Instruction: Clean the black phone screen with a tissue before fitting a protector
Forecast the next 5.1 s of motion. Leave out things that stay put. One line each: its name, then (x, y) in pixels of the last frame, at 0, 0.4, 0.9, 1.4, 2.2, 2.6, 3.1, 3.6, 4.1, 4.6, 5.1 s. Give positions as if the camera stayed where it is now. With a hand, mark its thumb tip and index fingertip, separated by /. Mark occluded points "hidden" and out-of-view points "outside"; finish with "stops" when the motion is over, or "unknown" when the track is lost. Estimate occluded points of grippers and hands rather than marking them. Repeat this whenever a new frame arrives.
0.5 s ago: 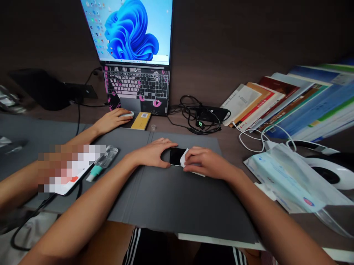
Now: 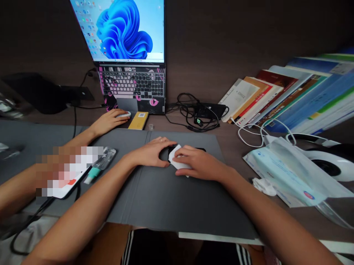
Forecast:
white tissue: (177, 158) (174, 160) (173, 152) (176, 153) (175, 155) (176, 155) (176, 152) (177, 151) (184, 149) (189, 153) (181, 155)
right hand: (179, 173)/(176, 165) (175, 177)/(171, 163) (171, 175)/(168, 155) (173, 171)/(171, 158) (173, 174)/(170, 157) (173, 172)/(172, 160) (175, 172)/(172, 156) (176, 167)/(173, 155) (178, 161)/(180, 157) (184, 155)/(183, 157) (182, 156)/(183, 159)

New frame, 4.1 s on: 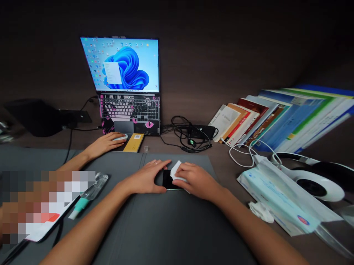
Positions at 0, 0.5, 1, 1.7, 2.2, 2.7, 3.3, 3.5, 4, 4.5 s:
white tissue: (177, 172) (182, 176) (174, 178) (202, 179) (205, 192) (190, 191) (170, 180) (179, 177) (202, 174) (181, 151)
left hand: (165, 190)/(172, 160) (165, 190)/(172, 163) (165, 190)/(173, 169) (168, 188)/(173, 170) (167, 188)/(171, 170) (167, 189)/(172, 170) (166, 190)/(169, 155) (166, 190)/(171, 157) (168, 190)/(172, 164) (168, 188)/(172, 161)
right hand: (172, 185)/(174, 180) (178, 178)/(177, 180) (176, 179)/(176, 183) (193, 174)/(196, 177) (194, 183)/(199, 188) (179, 181)/(182, 185) (163, 172)/(164, 174) (169, 170)/(173, 173) (188, 164)/(195, 169) (177, 158)/(179, 156)

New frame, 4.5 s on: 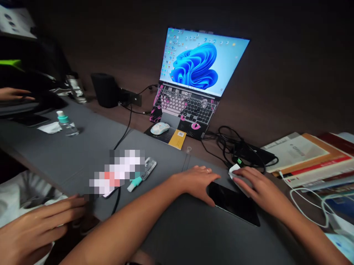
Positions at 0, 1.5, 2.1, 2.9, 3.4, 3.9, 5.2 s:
white tissue: (235, 172) (244, 182) stops
left hand: (215, 208)/(221, 178) (209, 206)/(220, 174) (210, 207)/(220, 175) (211, 208)/(221, 175) (210, 208)/(222, 176) (213, 209)/(225, 176) (226, 201)/(226, 172)
right hand: (233, 179)/(229, 176) (219, 193)/(213, 188) (214, 207)/(211, 186) (208, 214)/(209, 185) (206, 214)/(210, 185) (206, 215)/(211, 185) (266, 196)/(266, 173)

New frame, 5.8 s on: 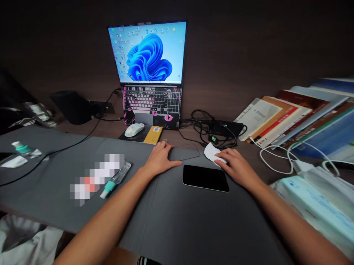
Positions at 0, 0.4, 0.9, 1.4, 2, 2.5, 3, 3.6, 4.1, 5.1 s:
white tissue: (213, 155) (210, 178) (202, 170) (196, 177) (197, 177) (198, 175) (204, 183) (205, 185) (212, 185) (208, 184)
left hand: (181, 162)/(174, 148) (180, 157)/(174, 146) (183, 158)/(185, 158) (189, 162)/(193, 161) (188, 170)/(195, 169) (191, 175)/(197, 175) (194, 175)/(198, 168) (198, 184)/(205, 171) (197, 187)/(207, 170) (195, 189)/(203, 169)
right hand: (215, 159)/(213, 157) (209, 177)/(210, 181) (200, 188)/(194, 178) (196, 217)/(185, 179) (196, 203)/(185, 185) (198, 186)/(197, 185) (199, 187)/(201, 187) (204, 181)/(203, 184) (205, 179)/(206, 183) (205, 181)/(210, 187)

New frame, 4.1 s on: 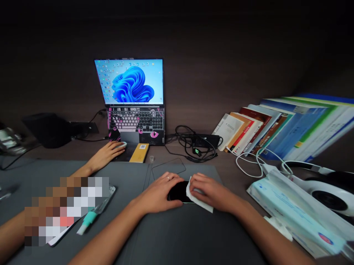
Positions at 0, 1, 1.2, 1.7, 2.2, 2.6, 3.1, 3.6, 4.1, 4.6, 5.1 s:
white tissue: (196, 197) (193, 196) (202, 196) (210, 198) (199, 197) (192, 190) (189, 199) (190, 189) (180, 192) (181, 188) (193, 183)
left hand: (182, 200)/(190, 182) (181, 204)/(187, 181) (181, 204)/(187, 181) (182, 204)/(187, 181) (182, 204)/(187, 181) (182, 203)/(188, 182) (184, 204)/(188, 184) (181, 196)/(183, 176) (171, 177)/(177, 174) stops
right hand: (190, 192)/(191, 196) (190, 193)/(194, 199) (193, 194)/(195, 194) (202, 198)/(202, 198) (193, 192)/(195, 196) (189, 193)/(189, 197) (188, 198)/(186, 200) (188, 196)/(182, 194) (182, 234)/(169, 195) (180, 228)/(170, 193) (192, 193)/(190, 194)

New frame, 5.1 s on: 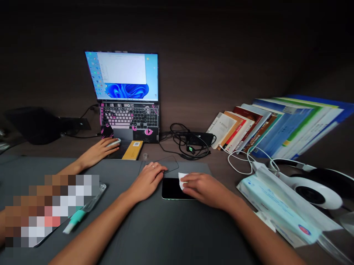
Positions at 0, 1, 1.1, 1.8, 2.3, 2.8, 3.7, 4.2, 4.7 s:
white tissue: (184, 181) (195, 176) (193, 178) (187, 186) (167, 198) (200, 200) (188, 176) (172, 181) (165, 186)
left hand: (163, 172)/(168, 172) (159, 170)/(162, 168) stops
right hand: (183, 191)/(182, 192) (190, 169)/(190, 174) (188, 172)/(186, 175) (184, 187)/(184, 190) (172, 208)/(166, 204) (194, 196)/(194, 200) (189, 181)/(184, 183) (174, 195)/(168, 189) (166, 202)/(161, 194)

